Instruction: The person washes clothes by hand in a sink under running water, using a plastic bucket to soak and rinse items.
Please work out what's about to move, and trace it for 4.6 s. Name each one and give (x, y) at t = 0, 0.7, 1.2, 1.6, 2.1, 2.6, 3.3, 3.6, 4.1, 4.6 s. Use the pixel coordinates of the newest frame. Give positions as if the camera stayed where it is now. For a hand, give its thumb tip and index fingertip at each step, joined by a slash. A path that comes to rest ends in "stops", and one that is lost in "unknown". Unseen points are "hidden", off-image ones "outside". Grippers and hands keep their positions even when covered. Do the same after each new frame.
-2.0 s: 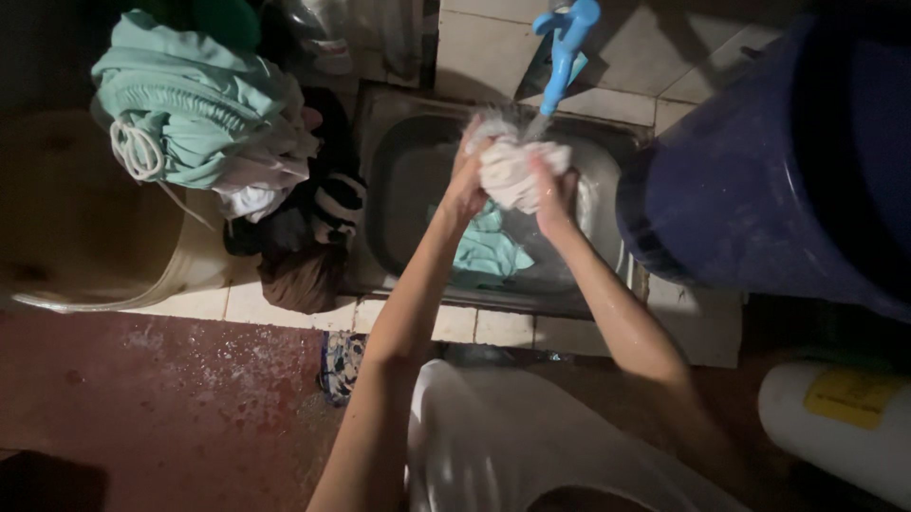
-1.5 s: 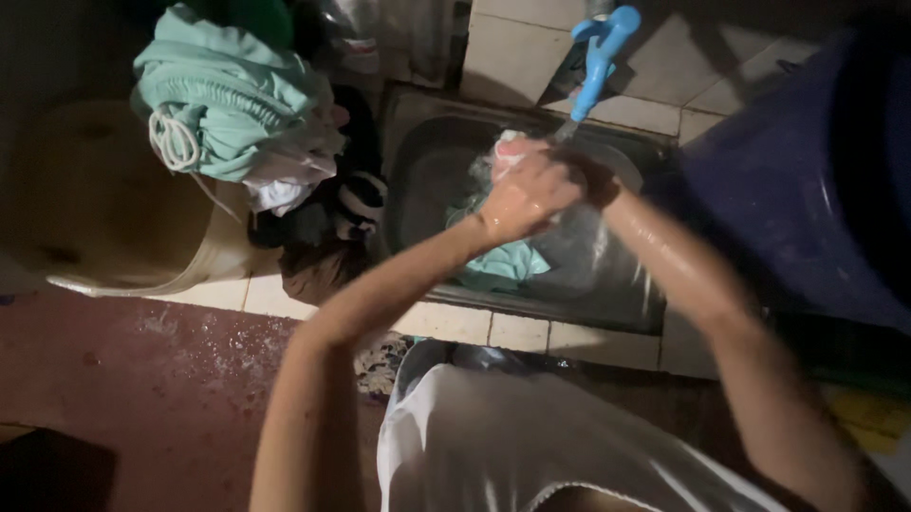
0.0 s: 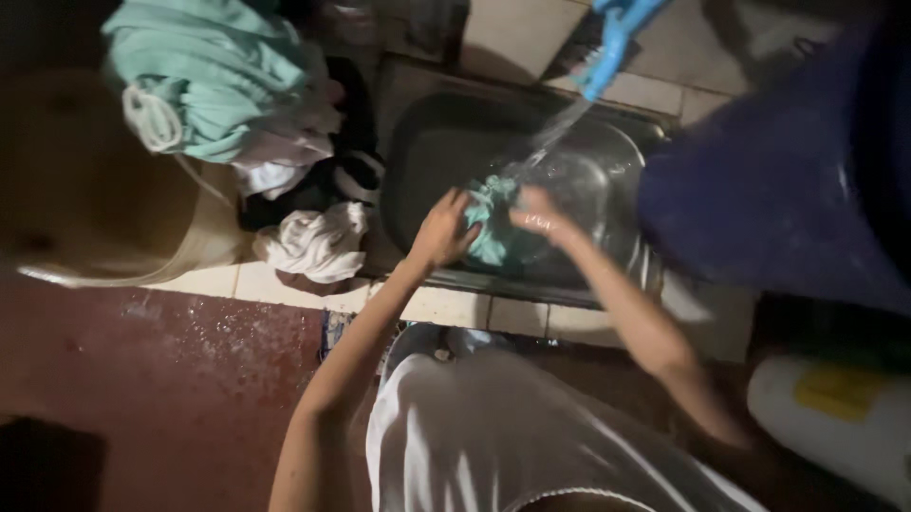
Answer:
mint green garment: (490, 220) (565, 155) (522, 170) (558, 163) (549, 232) (313, 233) (359, 220) stops
cream plastic bucket: (111, 182) (111, 182) (111, 182) (111, 182) (111, 182) (111, 182) (129, 235) (115, 323) (74, 453) (119, 349)
mint drawstring shorts: (206, 68) (206, 68) (206, 68) (206, 68) (206, 68) (206, 68) (196, 90) (191, 125) (224, 239) (224, 239)
left hand: (485, 228)/(478, 195) (546, 140)/(557, 136) (485, 141)/(532, 145) (557, 144)/(552, 115) (545, 235)/(565, 205) (266, 235)/(267, 236) (236, 290)/(209, 281) (224, 344)/(189, 355) (156, 458)/outside (273, 421)/(218, 446)
right hand: (504, 217)/(505, 203) (595, 155)/(587, 140) (539, 161)/(554, 147) (569, 140)/(548, 141) (496, 211)/(496, 210) (332, 195)/(336, 175) (232, 158)/(195, 86) (216, 178)/(160, 124) (208, 247)/(191, 233) (272, 138)/(256, 148)

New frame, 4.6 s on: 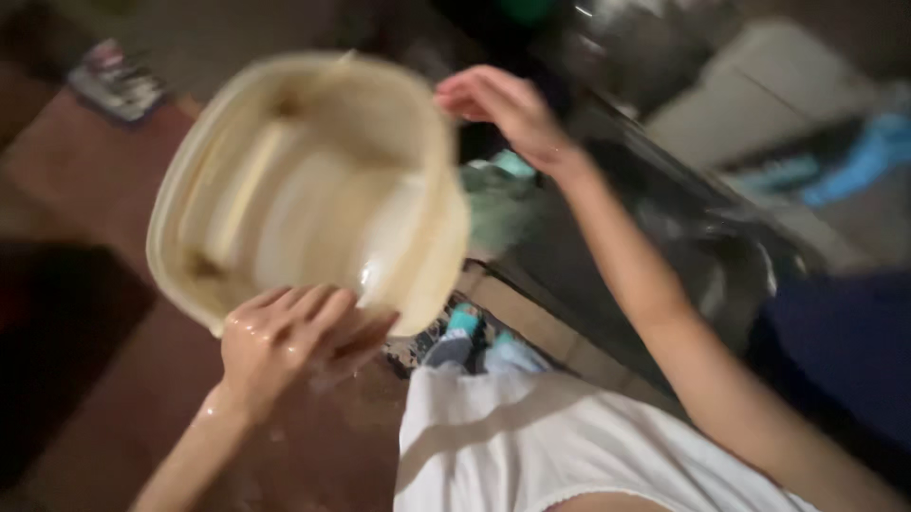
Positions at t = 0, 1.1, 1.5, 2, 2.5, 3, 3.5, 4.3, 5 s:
cream plastic bucket: (310, 199) (654, 250) (655, 249) (722, 256) (708, 239) (687, 245) (662, 239) (650, 256) (712, 248)
mint drawstring shorts: (377, 163) (377, 163) (377, 163) (374, 155) (359, 150) stops
blue detergent sachet: (776, 176) (776, 176) (776, 176) (776, 176) (776, 176) (776, 176) (776, 176) (776, 176) (754, 290)
left hand: (391, 321)/(343, 316) (584, 265)/(606, 258) (516, 218)/(529, 200) (363, 154)/(358, 146) (646, 180)/(631, 177) (644, 204)/(634, 189) (613, 213)/(612, 200) (587, 259)/(592, 252) (791, 288)/(766, 256)
right hand: (482, 95)/(458, 98) (708, 286)/(709, 285) (720, 282)/(723, 279) (778, 295)/(774, 298) (779, 296)/(777, 286) (752, 296)/(760, 287) (714, 293)/(726, 279) (763, 198)/(787, 196) (809, 288)/(821, 271)

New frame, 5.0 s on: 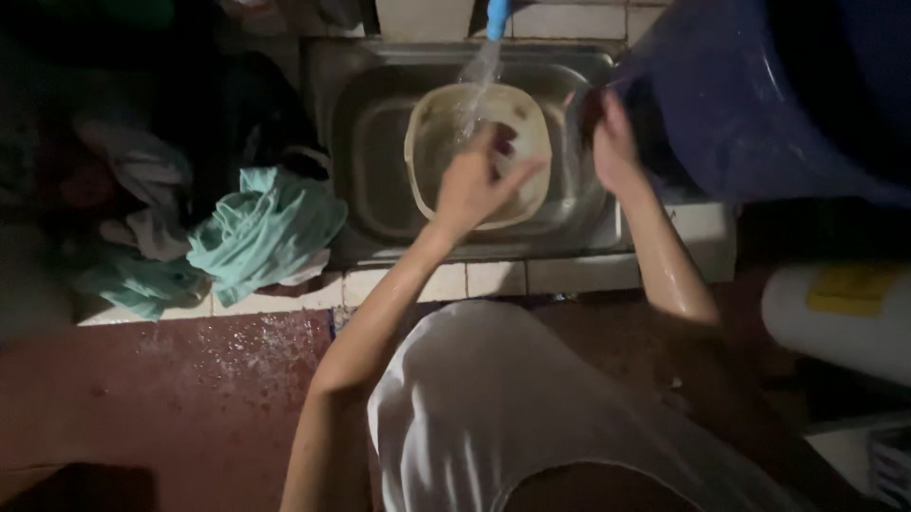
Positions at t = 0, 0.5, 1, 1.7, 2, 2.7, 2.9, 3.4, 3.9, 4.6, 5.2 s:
cream plastic bucket: (477, 155) (477, 155) (472, 169) (473, 166) (475, 168) (477, 191) stops
blue detergent sachet: (587, 125) (549, 177) (546, 165) (514, 150) (521, 156) (500, 148) (494, 134) (490, 137) (486, 155) (490, 126) (486, 121)
left hand: (538, 163)/(509, 142) (544, 151)/(550, 166) (424, 216)/(427, 207) (432, 216)/(438, 213) (439, 214)/(444, 209) (492, 137)/(487, 124) (484, 117)/(471, 104) (488, 120)/(490, 108) (485, 126)/(472, 129) (480, 114)/(477, 106) (476, 113)/(471, 110)
right hand: (601, 110)/(604, 85) (552, 196)/(550, 175) (551, 171)/(541, 169) (540, 146)/(543, 144) (534, 153)/(539, 145) (503, 134)/(498, 126) (496, 114)/(494, 108) (497, 115)/(501, 101) (500, 125)/(501, 117) (496, 101)/(505, 102) (492, 97)/(502, 99)

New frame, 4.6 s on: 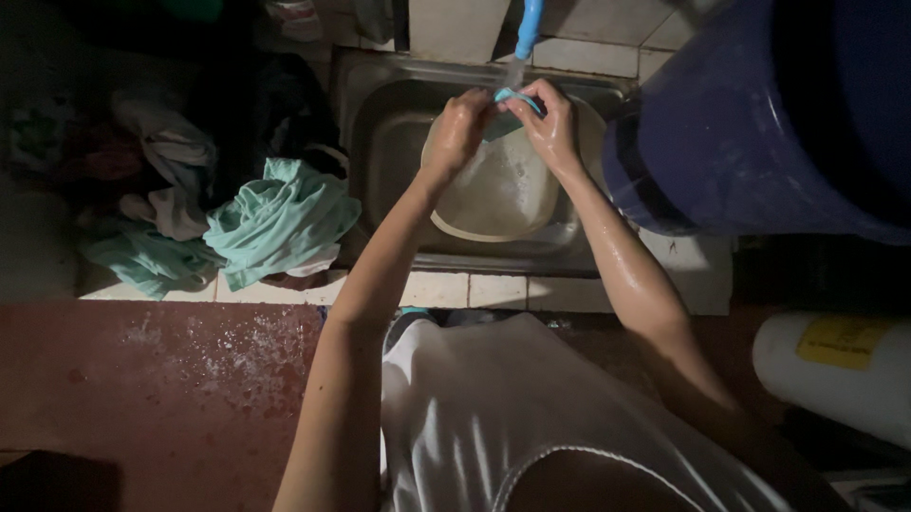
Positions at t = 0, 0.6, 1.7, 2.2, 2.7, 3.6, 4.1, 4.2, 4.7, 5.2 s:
blue detergent sachet: (511, 110) (507, 107) (511, 96) (512, 97) (517, 94) (533, 166) (515, 165) (514, 164) (507, 163) (515, 153)
left hand: (497, 110)/(496, 102) (493, 110)/(489, 107) (496, 98)/(483, 94) (501, 102)/(478, 101) (505, 102)/(502, 86) (456, 180)/(456, 179) (444, 183)/(444, 180) (445, 184)/(445, 179) (462, 175)/(461, 171) (449, 157)/(453, 154)
right hand: (512, 101)/(521, 103) (509, 98)/(518, 100) (508, 93)/(521, 94) (507, 98)/(517, 96) (516, 99)/(527, 90) (523, 161)/(533, 164) (537, 162)/(535, 161) (531, 165)/(534, 160) (535, 158)/(521, 138) (518, 157)/(524, 144)

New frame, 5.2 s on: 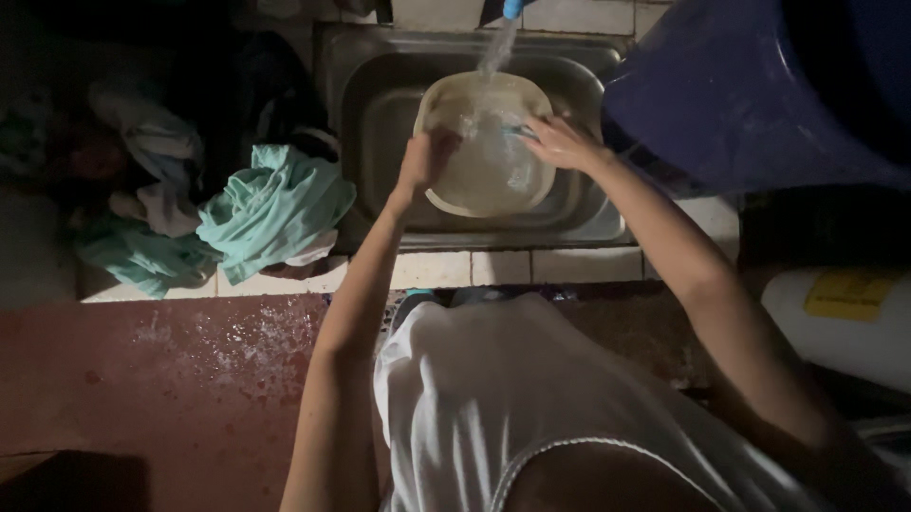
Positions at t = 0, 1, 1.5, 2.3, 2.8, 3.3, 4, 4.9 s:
mint green garment: (273, 209) (273, 209) (273, 209) (273, 209) (273, 209) (359, 125) (492, 153) (581, 45)
cream plastic bucket: (485, 144) (489, 137) (493, 122) (504, 136) (490, 153) stops
blue detergent sachet: (521, 132) hidden hidden (508, 6) stops
left hand: (453, 140)/(457, 137) (425, 168)/(426, 158) (430, 106)/(428, 100) (450, 154)/(451, 144) (399, 224)/(390, 207) (372, 170)/(329, 132) (477, 185)/(470, 151) (496, 61)/(507, 18)
right hand: (524, 136)/(530, 123) outside (548, 21)/(547, 19) (477, 184)/(477, 183) (478, 179)/(479, 168) (512, 148)/(501, 139) (487, 176)/(483, 146) (607, 32)/(623, 9)

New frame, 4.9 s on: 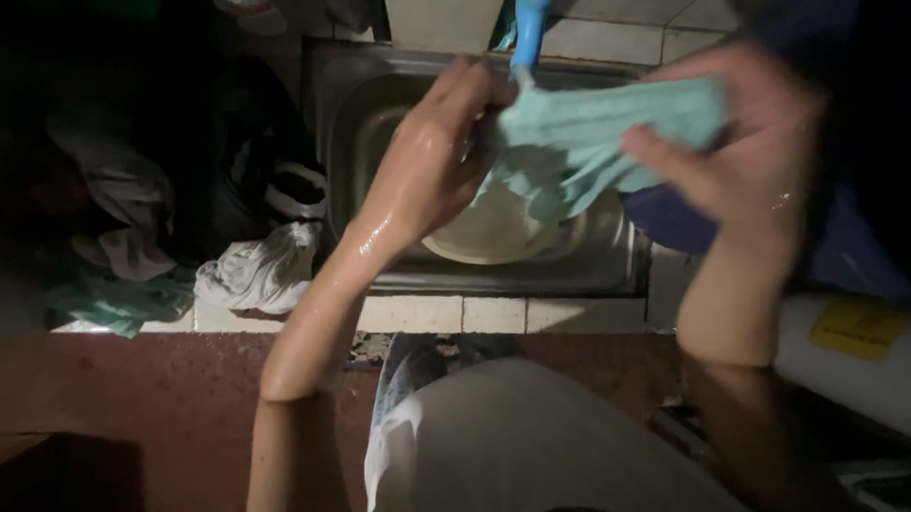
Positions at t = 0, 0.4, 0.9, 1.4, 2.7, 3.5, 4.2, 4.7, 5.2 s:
mint green garment: (584, 142) (475, 184) (503, 155) (505, 164) (503, 188) (474, 161) (489, 212) (705, 154) hidden
left hand: (484, 148)/(496, 108) (469, 210)/(462, 185) (505, 206)/(476, 149) (491, 197)/(487, 166) (536, 225)/(556, 210) (474, 141)/(454, 139) (540, 228)/(540, 217) (675, 243)/(691, 235) (776, 107)/(833, 75)
right hand: (614, 135)/(633, 111) (477, 213)/(474, 194) (523, 122)/(523, 119) (539, 180)/(513, 163) (527, 155)/(499, 160) (499, 153)/(479, 157) (464, 191)/(479, 202) (773, 114)/(764, 99) unknown

